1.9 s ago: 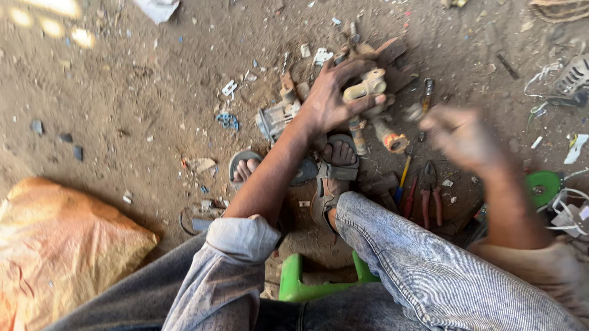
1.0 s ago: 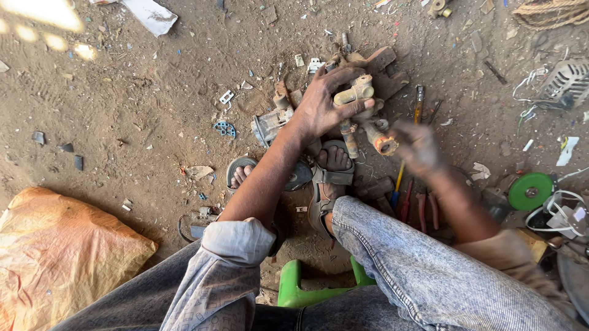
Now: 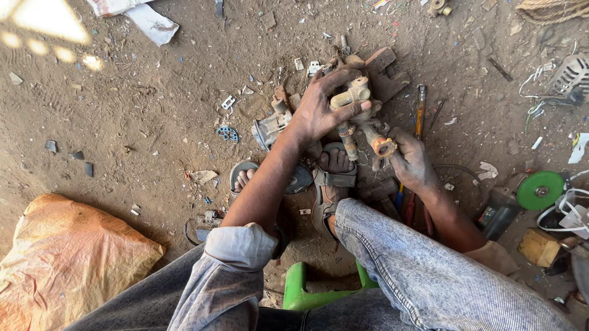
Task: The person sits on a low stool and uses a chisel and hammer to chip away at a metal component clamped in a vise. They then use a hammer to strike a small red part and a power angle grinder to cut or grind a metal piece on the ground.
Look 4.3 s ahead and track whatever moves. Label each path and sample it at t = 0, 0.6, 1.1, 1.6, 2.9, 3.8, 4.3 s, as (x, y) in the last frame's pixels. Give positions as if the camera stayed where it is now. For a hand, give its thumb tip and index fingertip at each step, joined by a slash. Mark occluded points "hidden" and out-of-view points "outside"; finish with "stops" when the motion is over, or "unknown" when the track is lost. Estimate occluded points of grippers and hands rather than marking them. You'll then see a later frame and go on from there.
small open-ended steel wrench: (392, 154) (394, 122) (407, 130) (386, 159) hidden (382, 125) (393, 142)
right hand: (383, 144)/(384, 149) (399, 118)/(398, 118) (406, 139)/(405, 143) (374, 149)/(372, 151) (369, 152)/(369, 151) (389, 125)/(404, 120) (390, 147)/(388, 148)

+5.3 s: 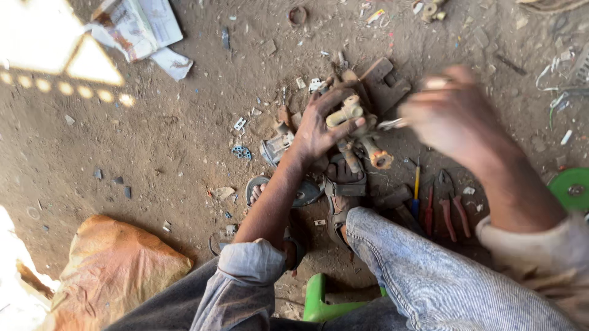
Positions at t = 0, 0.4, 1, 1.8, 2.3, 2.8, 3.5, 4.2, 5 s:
small open-ended steel wrench: (398, 123) (397, 151) (395, 152) (402, 152) (398, 153) (373, 122) (396, 157) (394, 139) (395, 155)
right hand: (404, 112)/(411, 120) (392, 157)/(386, 153) (389, 151)/(386, 151) (398, 148)/(397, 151) (395, 153)/(390, 152) (380, 118)/(393, 121) (384, 163)/(384, 154) (389, 141)/(386, 140) (383, 157)/(383, 156)

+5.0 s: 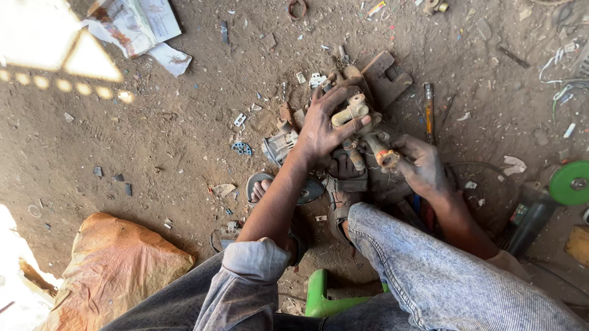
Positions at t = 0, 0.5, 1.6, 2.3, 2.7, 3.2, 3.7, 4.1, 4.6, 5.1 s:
small open-ended steel wrench: (401, 153) (393, 129) (400, 163) (400, 114) (404, 154) (405, 165) (397, 127) (413, 123) (404, 162) (390, 127)
right hand: (390, 155)/(389, 153) (411, 122)/(415, 130) (390, 157)/(388, 149) (412, 111)/(419, 112) (403, 152)/(406, 145) (397, 158)/(391, 154) (407, 117)/(405, 121) (423, 124)/(418, 127) (393, 161)/(391, 160) (404, 112)/(404, 116)

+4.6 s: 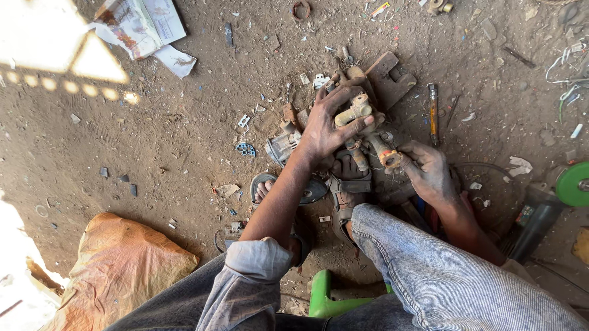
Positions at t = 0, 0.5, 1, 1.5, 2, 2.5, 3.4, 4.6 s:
small open-ended steel wrench: (408, 158) (394, 123) (416, 143) (402, 161) (391, 130) (409, 157) (408, 155) (402, 136)
right hand: (397, 157)/(395, 156) (408, 108)/(408, 112) (412, 150)/(406, 147) (390, 159)/(387, 156) (404, 117)/(406, 121) (408, 155)/(405, 152) (405, 151)/(400, 145) (412, 139)/(414, 135)

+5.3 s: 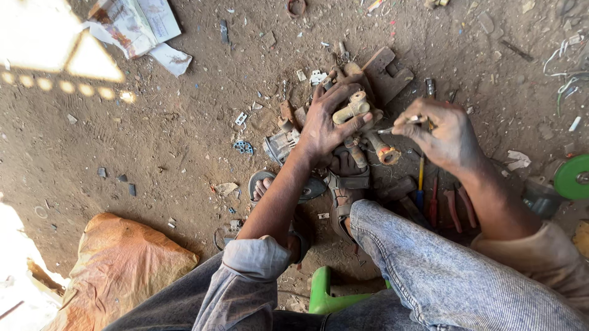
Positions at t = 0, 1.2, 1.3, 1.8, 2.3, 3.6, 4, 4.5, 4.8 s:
small open-ended steel wrench: (398, 127) (413, 149) (411, 158) (402, 162) (407, 143) (404, 143) (401, 124) (410, 142) (408, 156)
right hand: (395, 128)/(402, 125) (418, 154)/(416, 142) (411, 158)/(410, 150) (400, 160)/(398, 149) (416, 146)/(412, 143) (408, 151)/(405, 143) (417, 118)/(411, 118) (417, 146)/(415, 143) (402, 158)/(399, 151)

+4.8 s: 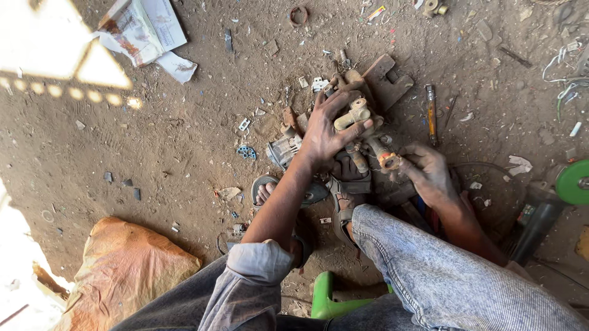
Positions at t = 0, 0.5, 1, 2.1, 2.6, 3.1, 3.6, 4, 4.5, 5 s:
small open-ended steel wrench: (406, 160) (396, 122) (426, 149) (395, 142) (387, 142) (386, 142) (388, 139) (389, 142) (390, 142) (394, 143)
right hand: (400, 162)/(397, 156) (391, 120)/(393, 114) (411, 158)/(414, 152) (385, 137)/(387, 133) (384, 140)/(383, 130) (382, 140)/(382, 133) (383, 139)/(384, 130) (380, 149)/(380, 134) stops

